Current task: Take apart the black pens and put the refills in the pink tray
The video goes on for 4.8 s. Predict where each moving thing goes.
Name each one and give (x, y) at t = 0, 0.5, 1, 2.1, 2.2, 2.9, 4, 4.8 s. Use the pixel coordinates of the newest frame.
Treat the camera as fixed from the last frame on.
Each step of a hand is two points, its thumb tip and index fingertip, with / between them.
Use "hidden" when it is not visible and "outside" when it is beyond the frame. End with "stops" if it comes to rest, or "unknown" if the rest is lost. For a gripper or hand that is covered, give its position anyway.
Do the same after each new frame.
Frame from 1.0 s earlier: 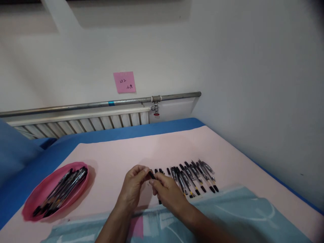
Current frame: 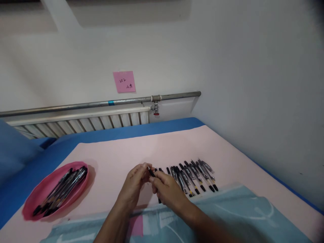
black gel pen: (156, 180) (157, 184) (158, 186) (160, 188) (167, 177) (167, 176) (151, 179) (159, 180)
clear and black pen cap: hidden hidden hidden hidden hidden (141, 174) (140, 165) (150, 170)
left hand: (149, 165)/(152, 169) (149, 165)/(153, 166) (150, 167)/(153, 166) (149, 166)/(152, 168) (150, 167)/(153, 166) (143, 175)/(142, 176) (140, 164)/(140, 165) (152, 172)/(149, 176)
right hand: (151, 178)/(153, 185) (150, 177)/(151, 182) (150, 177)/(150, 181) (153, 173)/(154, 179) (159, 166)/(159, 171) (159, 167)/(161, 172) (150, 182)/(145, 184) (152, 178)/(149, 174)

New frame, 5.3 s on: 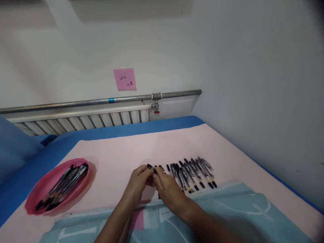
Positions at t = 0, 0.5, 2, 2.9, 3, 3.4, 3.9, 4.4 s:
black gel pen: (158, 177) (158, 176) (55, 184) hidden hidden hidden hidden hidden
clear and black pen cap: (151, 168) (150, 167) (66, 170) hidden hidden hidden hidden hidden
clear pen barrel with black grip: (158, 182) (158, 182) (158, 182) (160, 182) (153, 183) (159, 173) (170, 166) (168, 166)
thin black ink refill: hidden hidden hidden hidden (160, 181) (160, 181) (159, 180) (153, 174)
left hand: (154, 169)/(153, 173) (152, 167)/(151, 171) (67, 172)/(66, 168) (156, 172)/(155, 173) (155, 173)/(154, 173) (157, 164)/(155, 168) (157, 168)/(155, 168) (152, 175)/(152, 177)
right hand: (155, 174)/(152, 177) (153, 174)/(150, 171) (165, 166)/(163, 169) (178, 159)/(175, 161) (177, 159)/(174, 162) (162, 170)/(162, 171) (169, 164)/(167, 164) (167, 165)/(166, 165)

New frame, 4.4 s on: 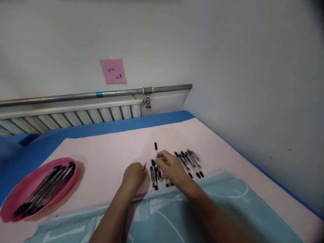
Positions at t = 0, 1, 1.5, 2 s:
clear pen barrel with black grip: (158, 160) (145, 175) stops
thin black ink refill: (144, 169) (123, 151) stops
left hand: (143, 170)/(143, 171) (123, 148)/(121, 148) stops
right hand: (157, 159)/(156, 159) (146, 177)/(146, 180) stops

